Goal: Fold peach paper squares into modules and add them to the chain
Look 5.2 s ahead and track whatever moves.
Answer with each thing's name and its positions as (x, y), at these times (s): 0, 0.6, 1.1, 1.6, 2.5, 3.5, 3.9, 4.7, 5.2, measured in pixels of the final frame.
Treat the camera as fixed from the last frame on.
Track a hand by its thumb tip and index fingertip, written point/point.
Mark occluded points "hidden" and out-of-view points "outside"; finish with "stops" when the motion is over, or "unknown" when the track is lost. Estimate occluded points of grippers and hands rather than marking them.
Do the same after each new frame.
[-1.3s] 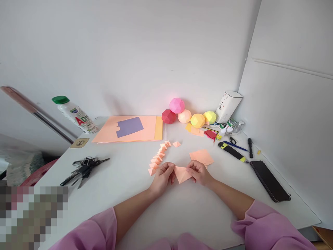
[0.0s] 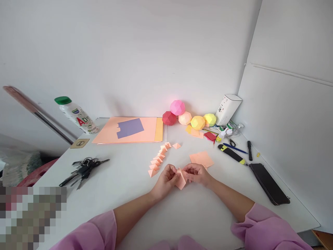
left hand: (179, 173)/(175, 174) (180, 175)/(182, 171) (182, 178)/(184, 172) (182, 176)/(182, 172) (182, 177)/(182, 172) (181, 175)/(184, 177) (181, 176)/(184, 178) (182, 176)/(180, 180) (180, 174)/(171, 183)
right hand: (186, 177)/(183, 173) (186, 176)/(183, 173) (185, 176)/(183, 175) (185, 175)/(183, 175) (184, 176)/(182, 175) (183, 176)/(182, 176) (183, 176)/(183, 178) (184, 177)/(184, 180) (186, 175)/(188, 178)

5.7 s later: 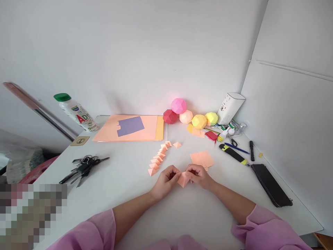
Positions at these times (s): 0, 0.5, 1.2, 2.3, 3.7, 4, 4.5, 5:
left hand: (181, 173)/(178, 178) (179, 170)/(177, 176) (182, 175)/(177, 172) (183, 176)/(183, 172) (182, 174)/(183, 174) (182, 175)/(184, 175) (182, 174)/(183, 176) (183, 175)/(182, 178)
right hand: (186, 174)/(188, 177) (186, 175)/(185, 176) (186, 173)/(187, 178) (186, 175)/(183, 170) (185, 174)/(184, 175) (185, 175)/(184, 175) (185, 175)/(184, 176) (185, 176)/(185, 178)

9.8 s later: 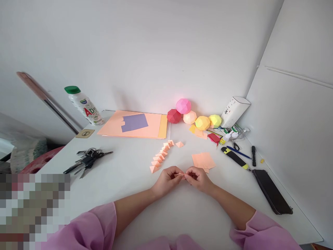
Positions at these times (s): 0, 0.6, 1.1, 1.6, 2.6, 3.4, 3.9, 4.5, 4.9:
left hand: (184, 174)/(182, 179) (182, 172)/(181, 178) (183, 174)/(186, 179) (183, 174)/(188, 178) (185, 176)/(179, 181) (182, 172)/(185, 181) (180, 167)/(180, 178) stops

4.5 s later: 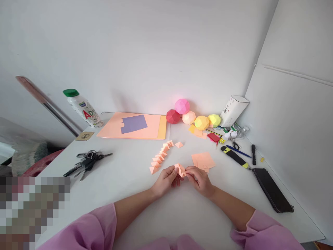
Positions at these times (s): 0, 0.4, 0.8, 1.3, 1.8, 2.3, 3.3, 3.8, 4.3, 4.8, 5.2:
peach origami paper piece: (181, 170) (181, 170) (182, 170) (181, 175) (182, 177) (183, 178) (181, 175) (182, 178) (181, 179) (182, 176) (184, 174)
left hand: (179, 167)/(180, 178) (179, 167)/(180, 179) (180, 168)/(181, 179) (183, 172)/(182, 180) (183, 171)/(181, 178) (183, 173)/(180, 178) (183, 171)/(179, 177) (183, 172)/(179, 177) (184, 173)/(180, 178) (183, 173)/(182, 179) (183, 174)/(188, 177)
right hand: (189, 175)/(186, 176) (190, 173)/(186, 173) (189, 175)/(186, 175) (185, 179)/(184, 181) (184, 180)/(183, 178) (183, 176)/(186, 176) (185, 176)/(187, 175) (190, 181)/(185, 182) (186, 179)/(181, 182) (186, 180)/(182, 182) (184, 175)/(186, 179)

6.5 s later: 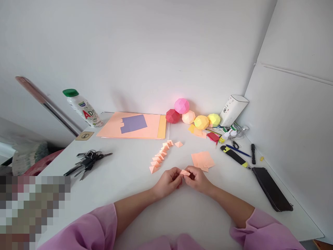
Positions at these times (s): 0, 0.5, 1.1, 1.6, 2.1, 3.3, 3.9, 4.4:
left hand: (184, 175)/(181, 180) (183, 172)/(181, 177) (181, 169)/(180, 175) (181, 169)/(183, 169) (182, 172)/(184, 170) (183, 176)/(184, 169) (183, 179)/(185, 172) (182, 180)/(186, 172)
right hand: (185, 178)/(190, 179) (187, 178)/(189, 178) (187, 172)/(188, 172) (186, 176)/(184, 178) (186, 175)/(183, 175) (184, 179)/(186, 179) (187, 180)/(187, 179) (186, 182)/(187, 181)

